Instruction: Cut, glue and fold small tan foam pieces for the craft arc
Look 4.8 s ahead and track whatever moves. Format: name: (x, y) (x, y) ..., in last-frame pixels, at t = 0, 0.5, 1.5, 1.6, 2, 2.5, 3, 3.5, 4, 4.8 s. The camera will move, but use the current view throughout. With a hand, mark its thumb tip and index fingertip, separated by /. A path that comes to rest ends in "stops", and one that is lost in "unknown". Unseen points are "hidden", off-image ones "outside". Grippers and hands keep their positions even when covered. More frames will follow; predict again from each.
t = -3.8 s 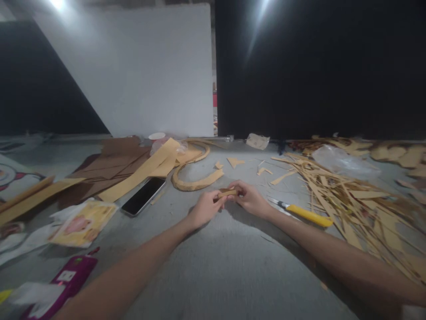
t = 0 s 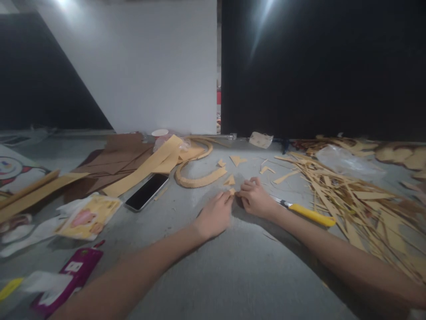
left hand: (227, 209)/(236, 201) (223, 203)/(234, 204) (217, 205)/(230, 192) (218, 203)/(232, 194) (220, 204)/(236, 196) (222, 205)/(237, 199) (220, 207)/(234, 196) (223, 207)/(236, 198) (226, 205)/(236, 203) (226, 196)/(229, 197)
right hand: (243, 196)/(238, 201) (233, 203)/(232, 194) (236, 198)/(236, 202) (236, 195)/(236, 200) (236, 192)/(239, 196) (235, 193)/(234, 195) (236, 196)/(236, 202) (236, 197)/(240, 205) (236, 198)/(242, 204) (237, 195)/(238, 199)

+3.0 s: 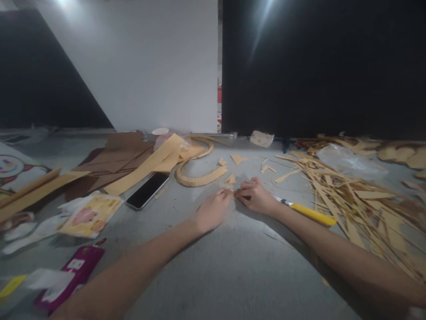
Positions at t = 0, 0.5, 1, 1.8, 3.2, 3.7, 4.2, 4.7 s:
left hand: (220, 206)/(234, 195) (224, 205)/(237, 197) (226, 204)/(237, 202) (227, 195)/(230, 196) (224, 205)/(235, 203) stops
right hand: (236, 195)/(236, 201) (237, 196)/(241, 204) (236, 196)/(242, 203) (237, 194)/(238, 197) (235, 192)/(238, 196) (234, 191)/(238, 195) (235, 192)/(237, 192) (239, 196)/(248, 206)

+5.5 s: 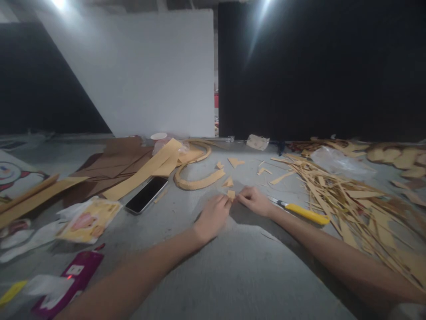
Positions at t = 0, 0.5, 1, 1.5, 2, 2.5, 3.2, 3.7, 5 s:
right hand: (234, 194)/(243, 207) (235, 189)/(237, 196) (233, 193)/(235, 196) (233, 197)/(235, 202) (245, 202)/(235, 208) (243, 201)/(234, 206) (238, 200)/(235, 206) (240, 200)/(241, 206) (241, 203)/(238, 203)

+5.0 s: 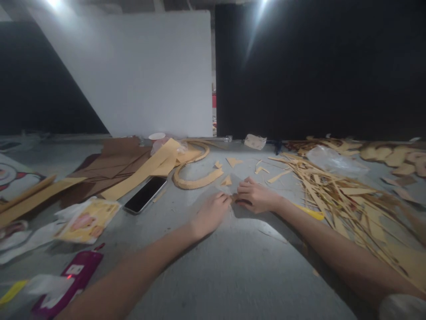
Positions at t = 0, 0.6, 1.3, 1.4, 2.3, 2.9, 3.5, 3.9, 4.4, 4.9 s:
small folded tan foam piece: (232, 198) (227, 196) (226, 189) (226, 190) (226, 187) (225, 188) (225, 186) (224, 187) (225, 189) (225, 196)
left hand: (223, 206)/(234, 204) (217, 205)/(230, 192) (227, 192)/(225, 201) (227, 192)/(225, 202) (226, 191)/(223, 201) (226, 192)/(224, 201) (223, 187)/(224, 195) (223, 188)/(224, 195) (222, 187)/(221, 196) (227, 192)/(224, 201)
right hand: (239, 202)/(237, 202) (236, 201)/(237, 204) (228, 192)/(230, 197) (227, 193)/(230, 199) (227, 193)/(231, 196) (228, 193)/(229, 191) (228, 194)/(222, 192) (228, 194)/(223, 193) (231, 186)/(228, 189) (227, 192)/(227, 201)

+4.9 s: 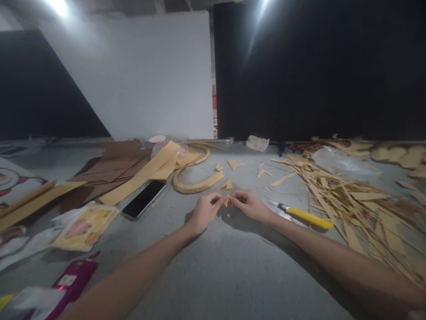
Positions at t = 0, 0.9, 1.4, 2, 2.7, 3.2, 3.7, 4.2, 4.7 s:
small folded tan foam piece: (225, 201) (226, 200) (232, 196) (228, 193) (235, 192) (234, 194) (232, 194) stops
curved tan foam arc: (182, 188) (182, 188) (182, 190) (181, 194) (185, 195) stops
left hand: (227, 197)/(225, 206) (230, 202)/(228, 211) (211, 194)/(210, 181) (217, 195)/(217, 190) (222, 199)/(222, 192) (223, 200)/(226, 192) (224, 200)/(230, 188) (224, 200)/(229, 189) (224, 202)/(231, 193)
right hand: (227, 198)/(228, 206) (228, 197)/(230, 203) (230, 193)/(232, 196) (231, 191)/(230, 194) (236, 190)/(236, 195) (233, 194)/(234, 199) (232, 195)/(232, 197) (233, 198)/(230, 199) (230, 194)/(230, 200)

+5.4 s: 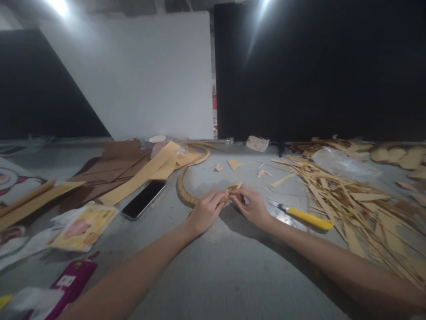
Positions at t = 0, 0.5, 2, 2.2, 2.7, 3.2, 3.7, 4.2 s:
right hand: (231, 196)/(229, 198) (232, 197)/(229, 199) (231, 196)/(230, 195) (231, 197)/(228, 198) (231, 197)/(230, 198) (231, 198)/(230, 201) (230, 201)/(228, 204) (230, 201)/(229, 207)

